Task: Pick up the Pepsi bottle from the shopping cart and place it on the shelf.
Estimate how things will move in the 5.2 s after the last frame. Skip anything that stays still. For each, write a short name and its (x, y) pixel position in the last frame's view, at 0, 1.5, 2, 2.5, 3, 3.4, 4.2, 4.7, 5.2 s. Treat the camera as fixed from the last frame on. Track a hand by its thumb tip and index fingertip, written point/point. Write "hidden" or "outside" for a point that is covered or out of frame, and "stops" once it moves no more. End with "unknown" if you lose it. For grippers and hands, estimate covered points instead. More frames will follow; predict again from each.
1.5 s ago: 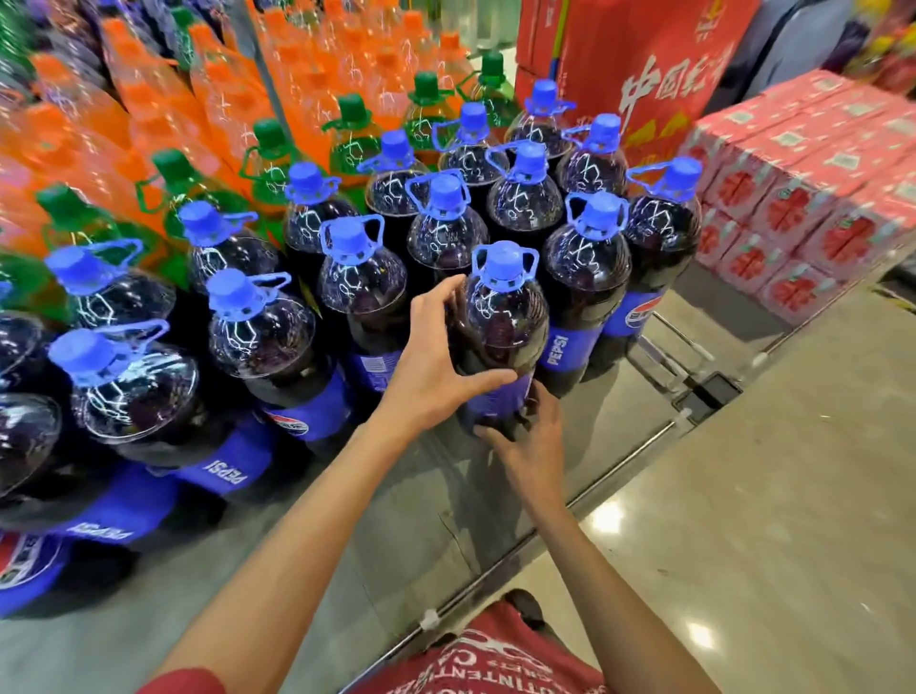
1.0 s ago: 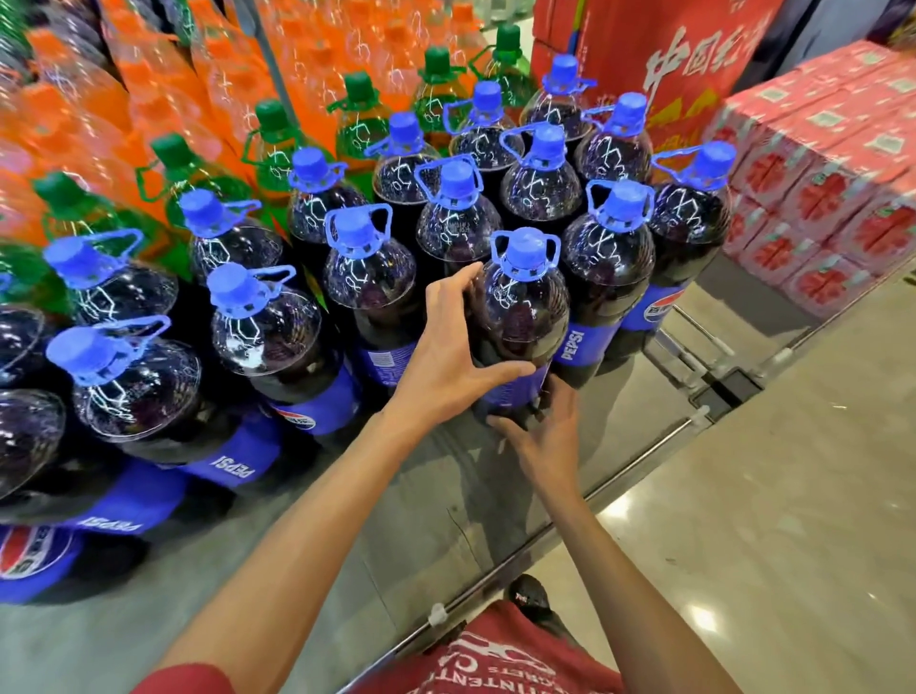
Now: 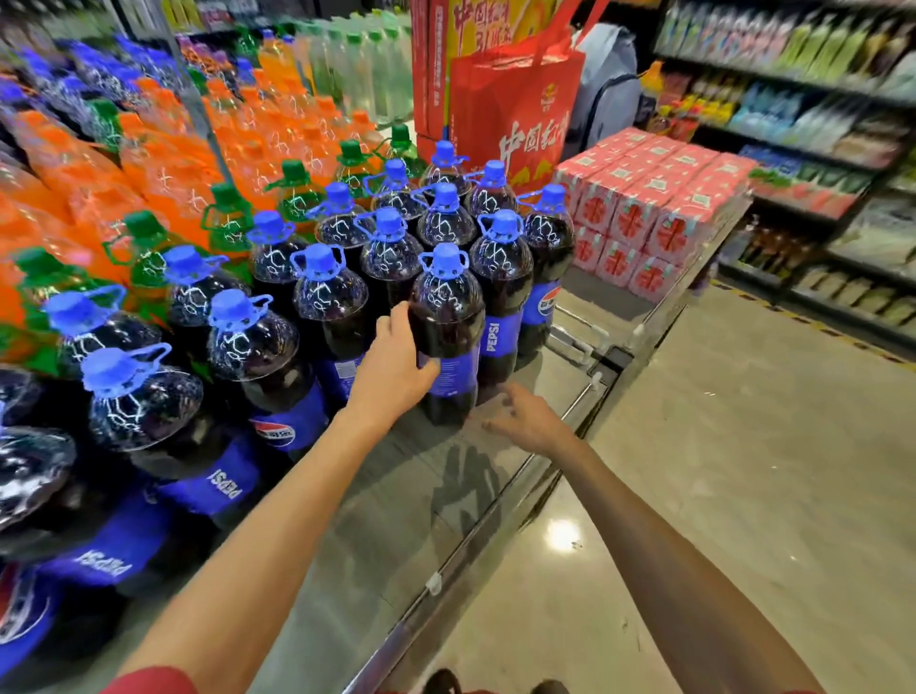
left hand: (437, 361)/(411, 310) outside unknown
right hand: (488, 426)/(497, 395) outside unknown

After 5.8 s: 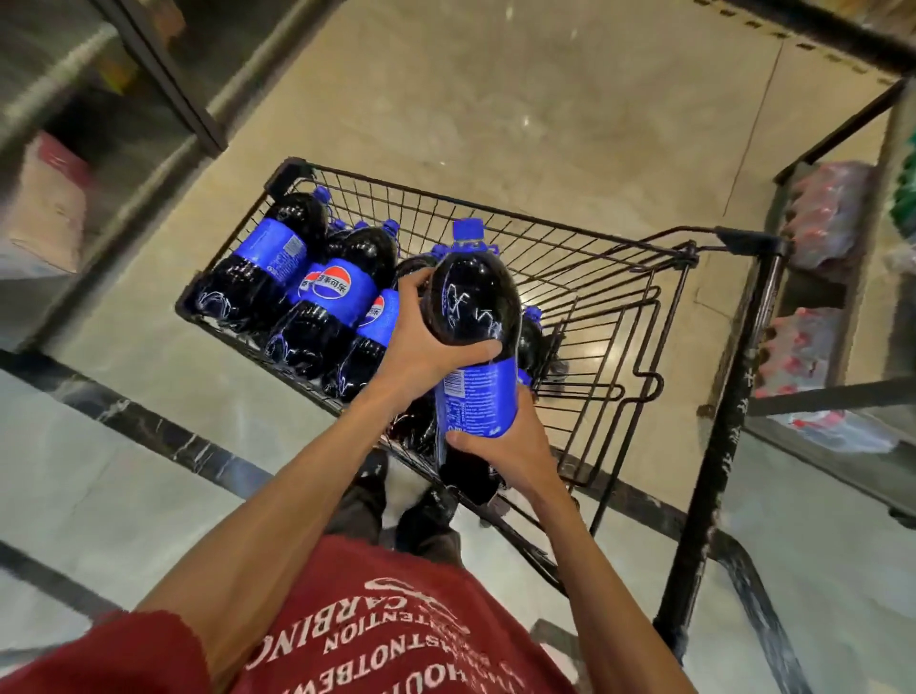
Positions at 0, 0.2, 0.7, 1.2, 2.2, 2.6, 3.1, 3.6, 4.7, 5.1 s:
large Pepsi bottle with blue cap: (475, 365) (390, 350) outside outside outside outside outside outside outside outside
left hand: (495, 354)/(442, 278) (406, 333)/(341, 252) outside outside outside outside outside outside outside outside
right hand: (445, 440)/(481, 387) (365, 434)/(404, 371) outside outside outside outside outside outside outside outside

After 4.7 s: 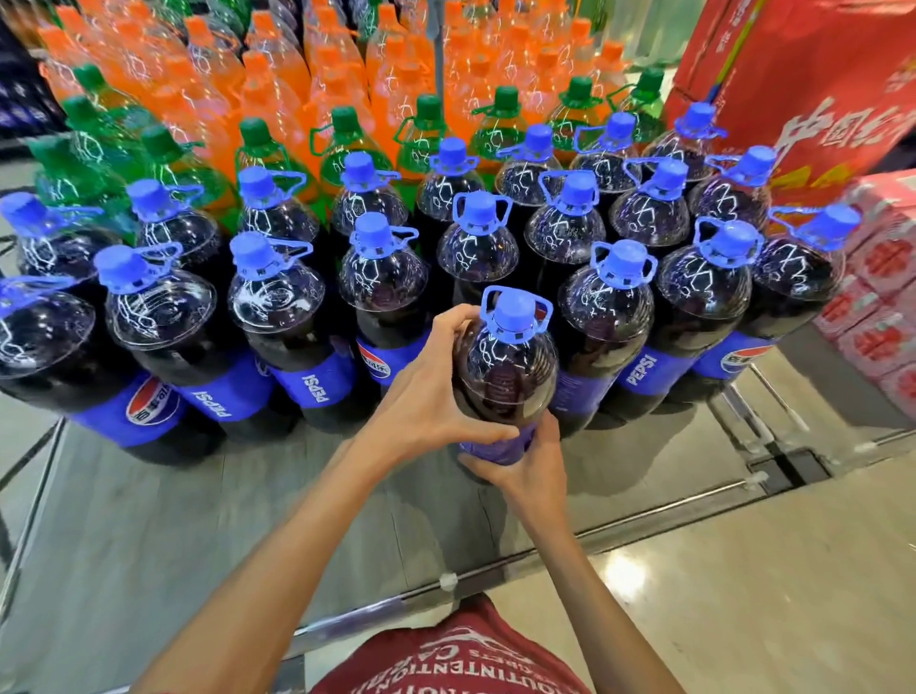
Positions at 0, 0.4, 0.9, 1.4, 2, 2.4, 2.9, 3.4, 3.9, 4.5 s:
large Pepsi bottle with blue cap: (504, 384) (504, 382) (506, 355) (506, 354) (502, 368) (496, 367) (496, 367) hidden hidden hidden
left hand: (513, 437)/(484, 311) (505, 435)/(475, 312) (505, 405)/(470, 295) (509, 407)/(470, 291) (513, 408)/(462, 305) (500, 461)/(479, 408) outside/(904, 590) unknown
right hand: (461, 459)/(514, 410) (463, 469)/(528, 410) (469, 442)/(533, 404) (465, 438)/(533, 404) (482, 448)/(528, 406) (531, 471)/(562, 435) outside unknown

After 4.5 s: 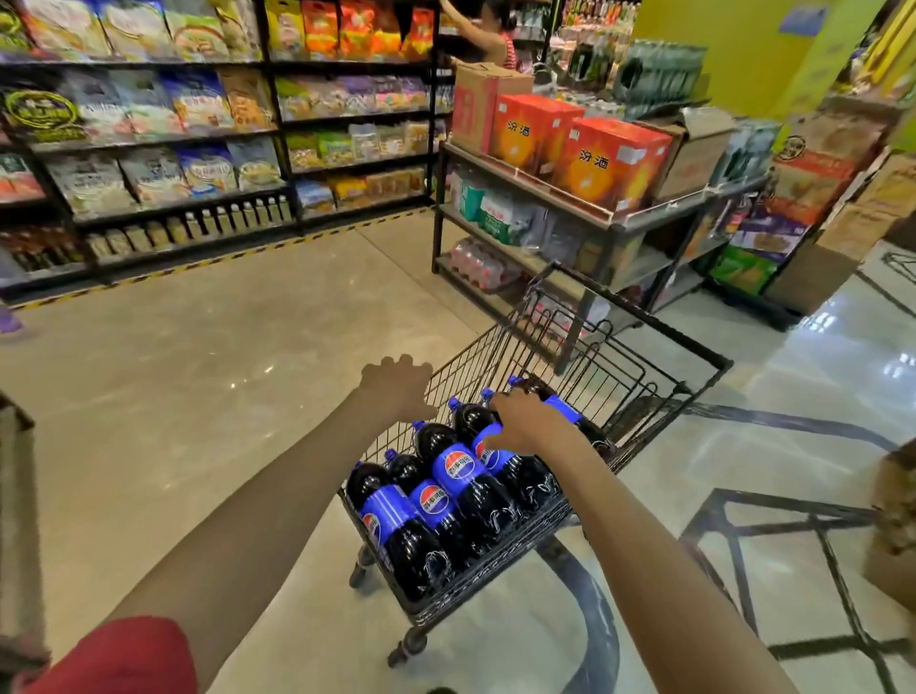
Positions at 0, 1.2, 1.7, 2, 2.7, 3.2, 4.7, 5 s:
large Pepsi bottle with blue cap: (461, 469) (461, 469) (457, 485) (456, 486) (444, 485) (422, 468) outside outside
left hand: (434, 410)/(421, 377) (452, 436)/(422, 434) (461, 436)/(411, 441) (461, 438)/(409, 442) (451, 444)/(401, 444) (434, 428)/(375, 439) unknown
right hand: (487, 441)/(497, 402) (479, 487)/(485, 467) (472, 489)/(482, 467) (468, 494)/(479, 461) (460, 499)/(457, 487) (451, 491)/(442, 461) outside outside

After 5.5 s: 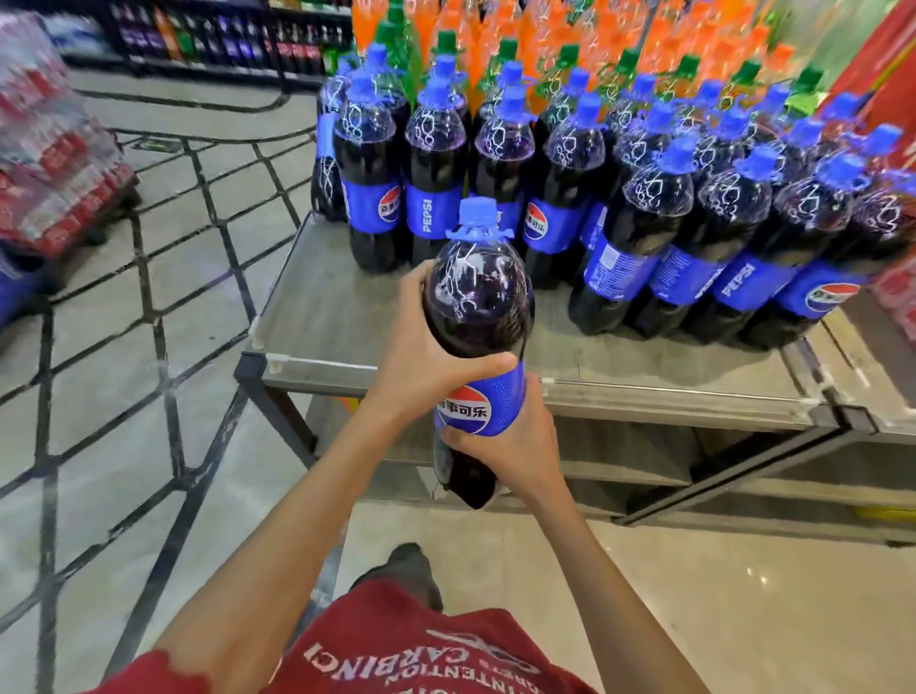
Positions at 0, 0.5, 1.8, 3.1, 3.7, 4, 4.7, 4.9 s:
large Pepsi bottle with blue cap: (478, 355) (515, 245) (571, 234) (568, 235) (556, 253) (556, 253) (556, 253) hidden
left hand: (509, 361)/(446, 269) (537, 249)/(495, 173) (561, 258)/(566, 171) (552, 255)/(551, 181) (519, 323)/(535, 294) (531, 402)/(564, 376) (528, 619)/(607, 626) (480, 693)/outside
right hand: (439, 433)/(494, 386) (479, 311)/(527, 276) (519, 280)/(579, 281) (528, 289)/(582, 276) (570, 388)/(609, 383) (578, 476)/(627, 476) outside outside

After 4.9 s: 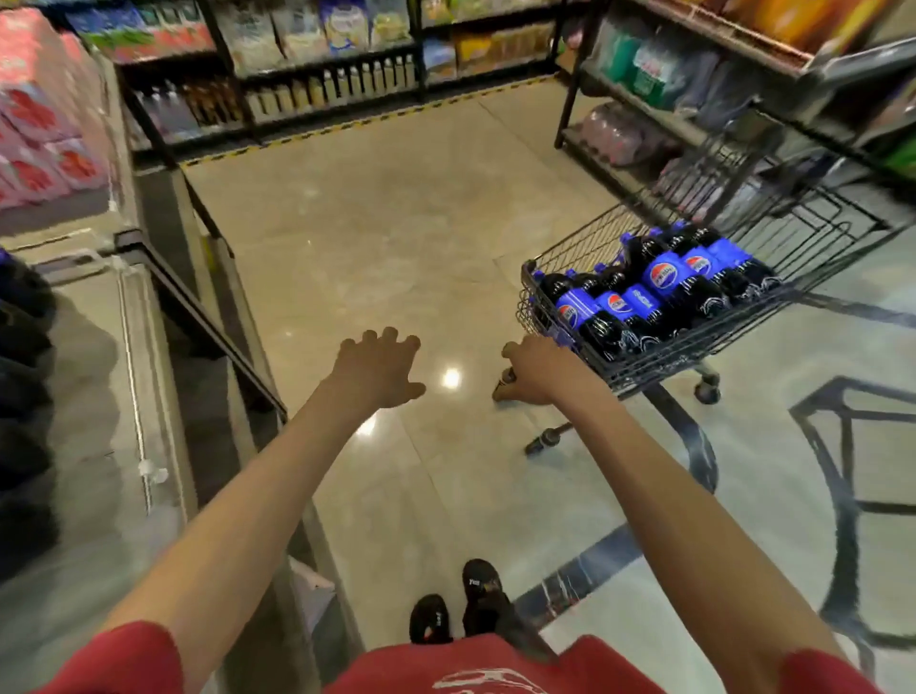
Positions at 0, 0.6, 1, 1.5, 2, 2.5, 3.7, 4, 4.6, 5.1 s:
large Pepsi bottle with blue cap: (670, 279) (670, 279) (670, 279) (670, 279) (670, 279) (670, 279) (664, 279) (661, 281) (670, 261) (715, 224)
left hand: (424, 385)/(412, 342) (592, 379)/(578, 342) (691, 362)/(673, 330) (715, 320)/(698, 296) (706, 267)/(685, 255) (698, 265)/(674, 264) (673, 239)/(625, 254) (666, 247)/(624, 252) (674, 235)/(633, 233) (742, 187)/(681, 203)
right hand: (497, 395)/(509, 354) (656, 411)/(668, 379) (748, 399)/(747, 368) (762, 346)/(760, 325) (748, 295)/(746, 282) (727, 283)/(724, 271) (676, 279)/(678, 281) (680, 288)/(669, 291) (698, 270)/(682, 266) (765, 240)/(717, 227)

